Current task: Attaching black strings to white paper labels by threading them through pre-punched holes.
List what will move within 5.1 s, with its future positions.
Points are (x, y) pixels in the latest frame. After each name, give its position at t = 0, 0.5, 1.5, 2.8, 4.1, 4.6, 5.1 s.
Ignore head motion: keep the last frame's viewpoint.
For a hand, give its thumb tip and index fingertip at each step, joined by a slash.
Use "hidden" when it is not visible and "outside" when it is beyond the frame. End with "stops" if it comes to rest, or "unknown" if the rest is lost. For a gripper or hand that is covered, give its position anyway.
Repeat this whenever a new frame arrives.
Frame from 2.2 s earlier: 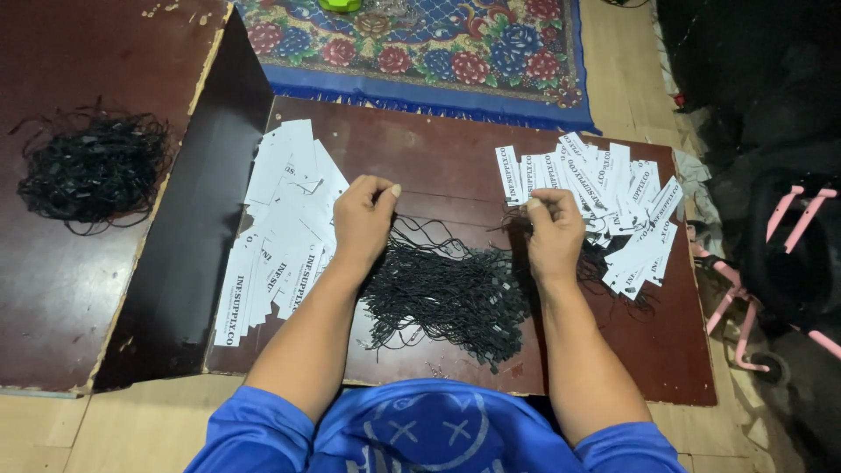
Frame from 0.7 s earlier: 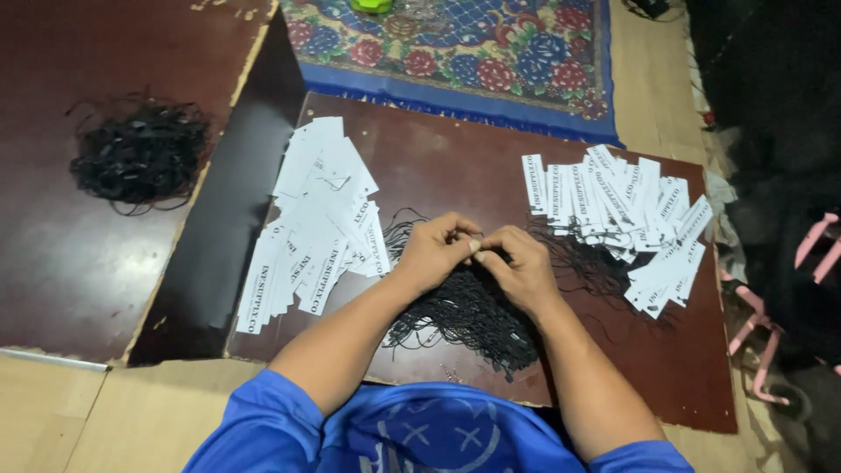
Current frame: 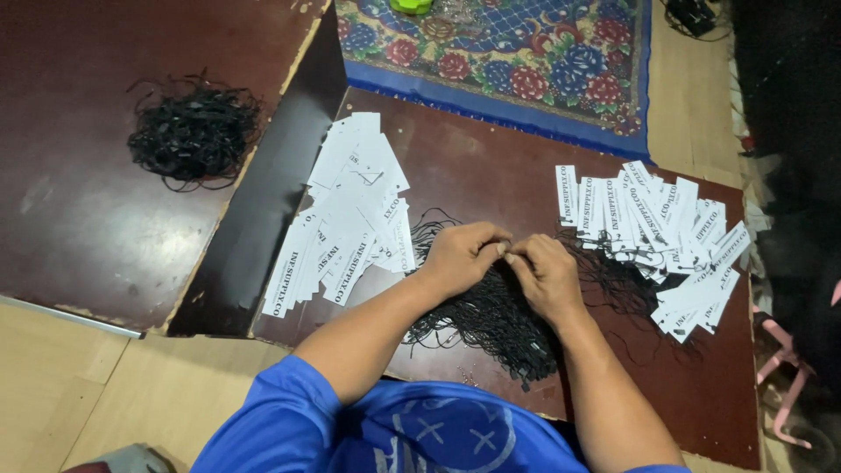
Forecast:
white printed paper label: hidden hidden (411, 209) (484, 251) (497, 281) (485, 277) (481, 275)
left hand: (502, 241)/(509, 237) (422, 188)/(412, 177) (414, 192)/(424, 173) (492, 234)/(504, 220) (503, 248)/(507, 242) (505, 243)/(505, 247) (493, 241)/(493, 251)
right hand: (508, 254)/(511, 256) (520, 244)/(520, 245) (515, 247)/(516, 248) (520, 241)/(519, 245) (512, 248)/(514, 251) stops

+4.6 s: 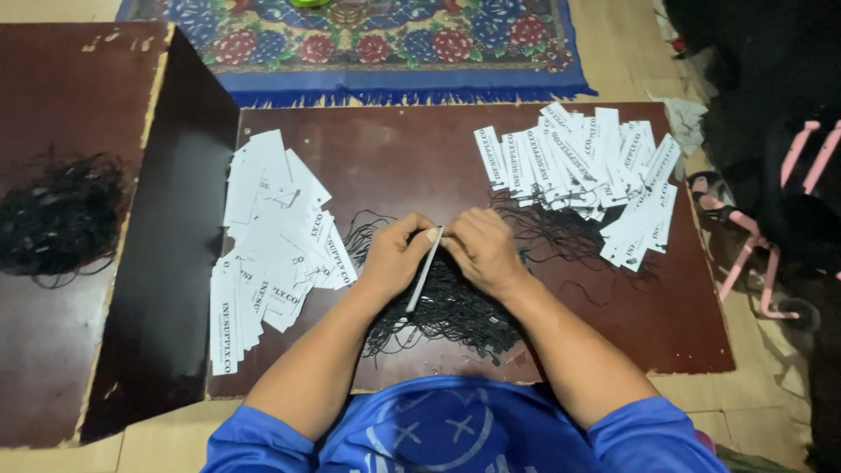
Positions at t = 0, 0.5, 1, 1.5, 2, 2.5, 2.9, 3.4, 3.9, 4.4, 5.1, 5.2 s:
white printed paper label: (424, 269) (418, 270) (447, 207) (489, 162) (577, 141) (584, 121) (561, 142) stops
thin black tag string: (444, 234) (436, 234) (419, 217) (417, 210) (495, 216) (566, 195) (545, 201) hidden hidden hidden hidden hidden
left hand: (435, 230)/(438, 233) (424, 231)/(427, 241) (363, 197)/(362, 203) (335, 185)/(333, 192) (417, 246)/(435, 235) (358, 195)/(362, 186) (378, 203)/(382, 193) (422, 233)/(432, 223) (416, 228)/(410, 230) (426, 230)/(416, 232) (438, 234)/(428, 235) (430, 229)/(422, 229)
right hand: (441, 237)/(446, 238) (440, 239)/(433, 239) (466, 220)/(465, 213) (487, 200)/(485, 199) (541, 175)/(545, 177) (582, 171)/(588, 154) (544, 182)/(547, 167) (454, 240)/(464, 237) (455, 237)/(458, 233) (447, 233)/(450, 228) (436, 232)/(435, 233) (439, 225)/(437, 226)

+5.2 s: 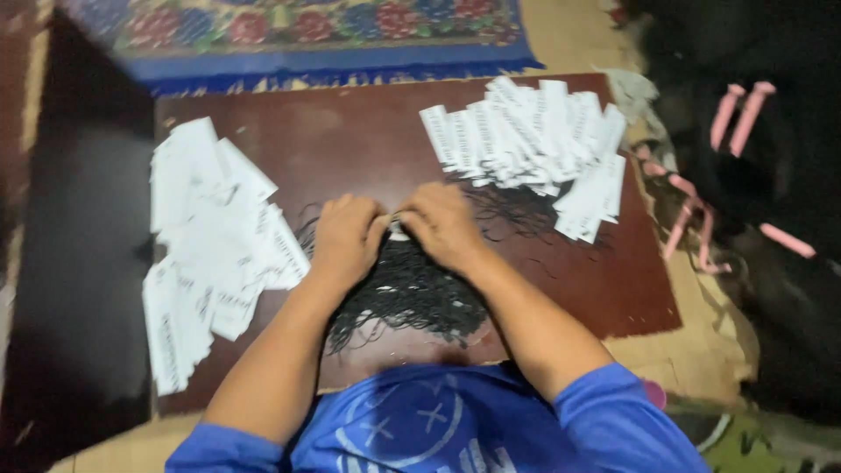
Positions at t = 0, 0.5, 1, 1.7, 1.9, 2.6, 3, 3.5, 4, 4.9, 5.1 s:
white printed paper label: (198, 155) (198, 155) (198, 155) (198, 155) (198, 155) (198, 155) (198, 155) (204, 159) (211, 151) (385, 206) (384, 207)
thin black tag string: (394, 219) (397, 191) (395, 181) (383, 184) (388, 195) (403, 222) (403, 223) (405, 223) (406, 222) (420, 221) (418, 223)
left hand: (391, 218)/(382, 218) (347, 195)/(334, 204) (326, 182)/(317, 190) (322, 177)/(324, 194) (324, 180)/(326, 191) (400, 224)/(390, 232) (398, 223)/(392, 235) (242, 183)/(205, 183) (224, 181)/(202, 184) (374, 217)/(373, 200) (375, 211)/(373, 188)
right hand: (399, 213)/(398, 214) (448, 182)/(443, 177) (472, 168)/(466, 163) (447, 183)/(443, 179) (448, 182)/(444, 178) (398, 237)/(397, 227) (400, 227)/(404, 231) (408, 217)/(410, 220) (408, 217)/(410, 220) (417, 210)/(416, 214) (415, 214)/(413, 215)

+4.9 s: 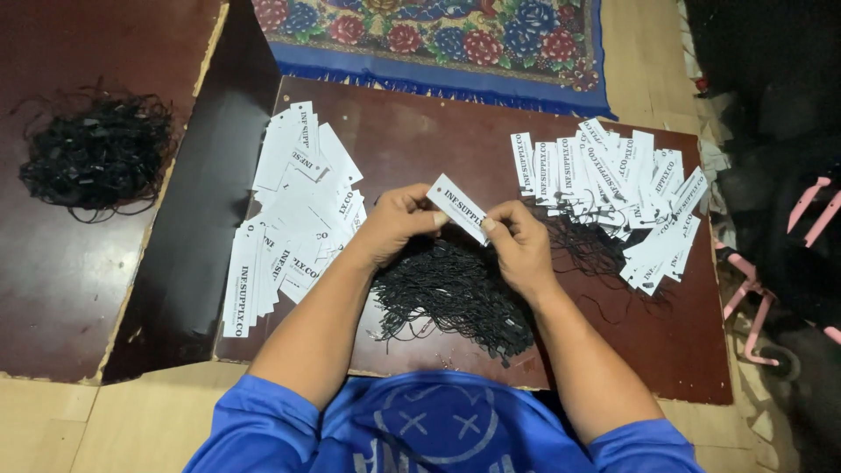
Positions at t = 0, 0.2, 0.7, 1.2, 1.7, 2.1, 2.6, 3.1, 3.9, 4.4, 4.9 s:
white printed paper label: (461, 210) (460, 211) (412, 178) (461, 243) (460, 247) (444, 263) (461, 216) (481, 187) (470, 194) (459, 202) (459, 202)
thin black tag string: (489, 231) (486, 233) (477, 224) (486, 226) (481, 228) (465, 236) (460, 229) (454, 217) (478, 238) stops
left hand: (452, 218)/(454, 202) (455, 212)/(457, 191) (408, 172)/(397, 150) (468, 229)/(479, 209) (475, 234)/(485, 214) (465, 227)/(467, 232) (439, 208)/(446, 204) (407, 177)/(404, 180) (468, 238)/(468, 215) (467, 233)/(456, 241) (465, 230)/(453, 241)
right hand: (489, 221)/(487, 224) (485, 224)/(483, 225) (483, 222)/(484, 229) (487, 218)/(489, 223) (484, 219)/(486, 226) (470, 233)/(475, 238) (486, 226)/(486, 225) (499, 214)/(503, 214) (484, 220)/(485, 218) (477, 226)/(477, 222) (477, 226)/(477, 223)

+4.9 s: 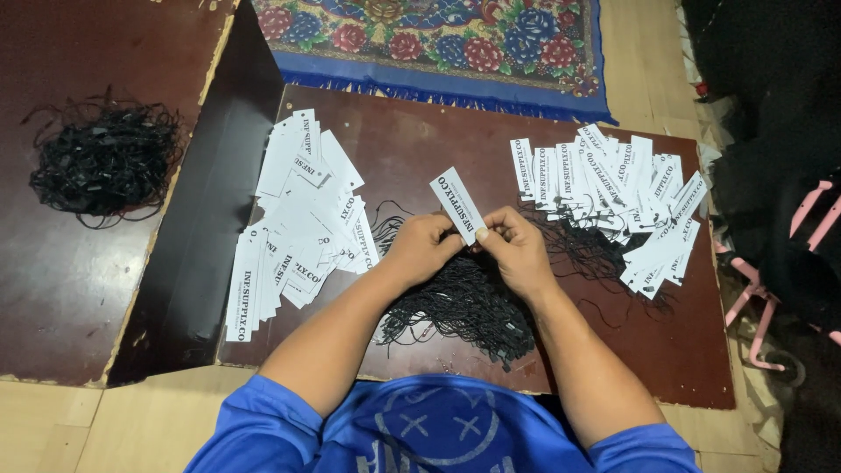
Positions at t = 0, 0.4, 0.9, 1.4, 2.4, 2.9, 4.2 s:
white printed paper label: (459, 206) (464, 201) (502, 177) (543, 160) (638, 175) stops
thin black tag string: (473, 244) (474, 240) (481, 226) (495, 217) (601, 229) hidden hidden
left hand: (465, 235)/(453, 245) (462, 232)/(457, 233) (453, 227)/(454, 227) (453, 225)/(451, 224) (423, 202)/(428, 198) (450, 227)/(454, 216) (462, 237)/(459, 234)
right hand: (477, 230)/(477, 227) (482, 228)/(483, 225) (511, 213)/(514, 211) (545, 199)/(546, 198) (625, 198)/(635, 189) (483, 243)/(490, 243) (466, 239)/(467, 232)

